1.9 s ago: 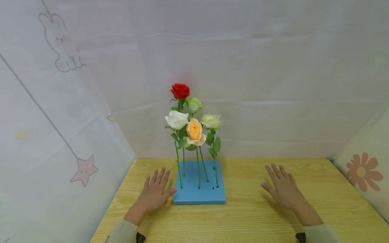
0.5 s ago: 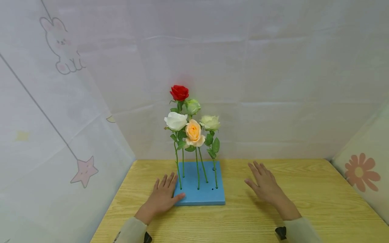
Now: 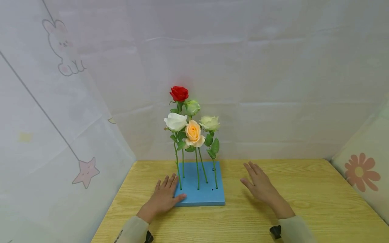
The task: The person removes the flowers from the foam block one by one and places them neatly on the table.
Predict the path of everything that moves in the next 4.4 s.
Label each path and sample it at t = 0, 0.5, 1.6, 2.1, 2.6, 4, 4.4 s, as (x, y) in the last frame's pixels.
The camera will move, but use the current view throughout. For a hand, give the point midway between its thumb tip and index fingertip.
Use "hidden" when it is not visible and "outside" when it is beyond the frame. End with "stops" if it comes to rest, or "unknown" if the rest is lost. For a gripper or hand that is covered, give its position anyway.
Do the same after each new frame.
right hand: (238, 171) (234, 171) (225, 168) (222, 167) (220, 166) (212, 167) (210, 167)

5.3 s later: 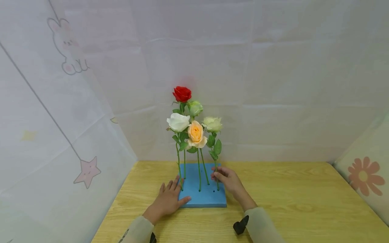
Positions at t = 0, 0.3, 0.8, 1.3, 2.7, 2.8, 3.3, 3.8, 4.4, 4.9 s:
pale yellow-green rose with leafy stem: (215, 145) (216, 146) (216, 141) (220, 137) (241, 138) (243, 138) (251, 140) (260, 142) (269, 145) (278, 148)
right hand: (208, 171) (208, 171) (209, 165) (211, 161) (234, 163) (235, 163) (244, 165) (252, 167) (262, 169) (272, 173)

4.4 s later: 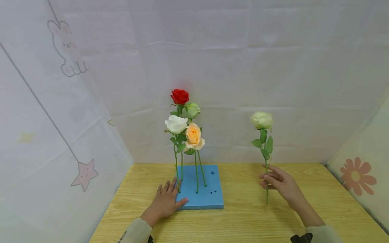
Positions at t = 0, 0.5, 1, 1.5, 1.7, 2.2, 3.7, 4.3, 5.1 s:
pale yellow-green rose with leafy stem: (265, 146) (274, 149) (285, 157) (296, 168) (300, 170) (307, 178) (313, 188) (312, 189) (310, 187)
right hand: (258, 170) (268, 173) (282, 179) (294, 187) (298, 189) (304, 195) (313, 203) (312, 204) (315, 199)

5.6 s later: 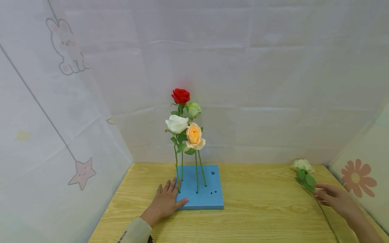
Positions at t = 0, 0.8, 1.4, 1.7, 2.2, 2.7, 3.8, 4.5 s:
right hand: (309, 189) (285, 183) (270, 181) (264, 182) (256, 181) (249, 181) (237, 179) (229, 177)

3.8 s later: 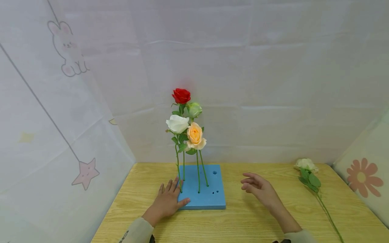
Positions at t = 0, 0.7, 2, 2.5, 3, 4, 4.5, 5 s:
right hand: (238, 179) (231, 177) (213, 172) (207, 170) (202, 168) (195, 169) (191, 169) (189, 170)

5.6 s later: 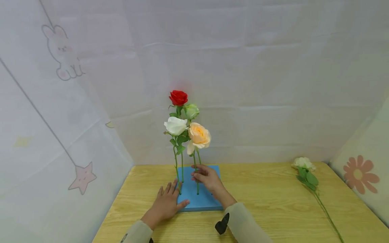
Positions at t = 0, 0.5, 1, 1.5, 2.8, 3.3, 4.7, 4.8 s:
peach rose with leafy stem: (194, 151) (195, 148) (197, 144) (201, 144) (222, 147) (234, 149) (258, 157) (259, 157)
right hand: (188, 170) (189, 166) (190, 164) (193, 164) (214, 168) (226, 171) (250, 179) (252, 180)

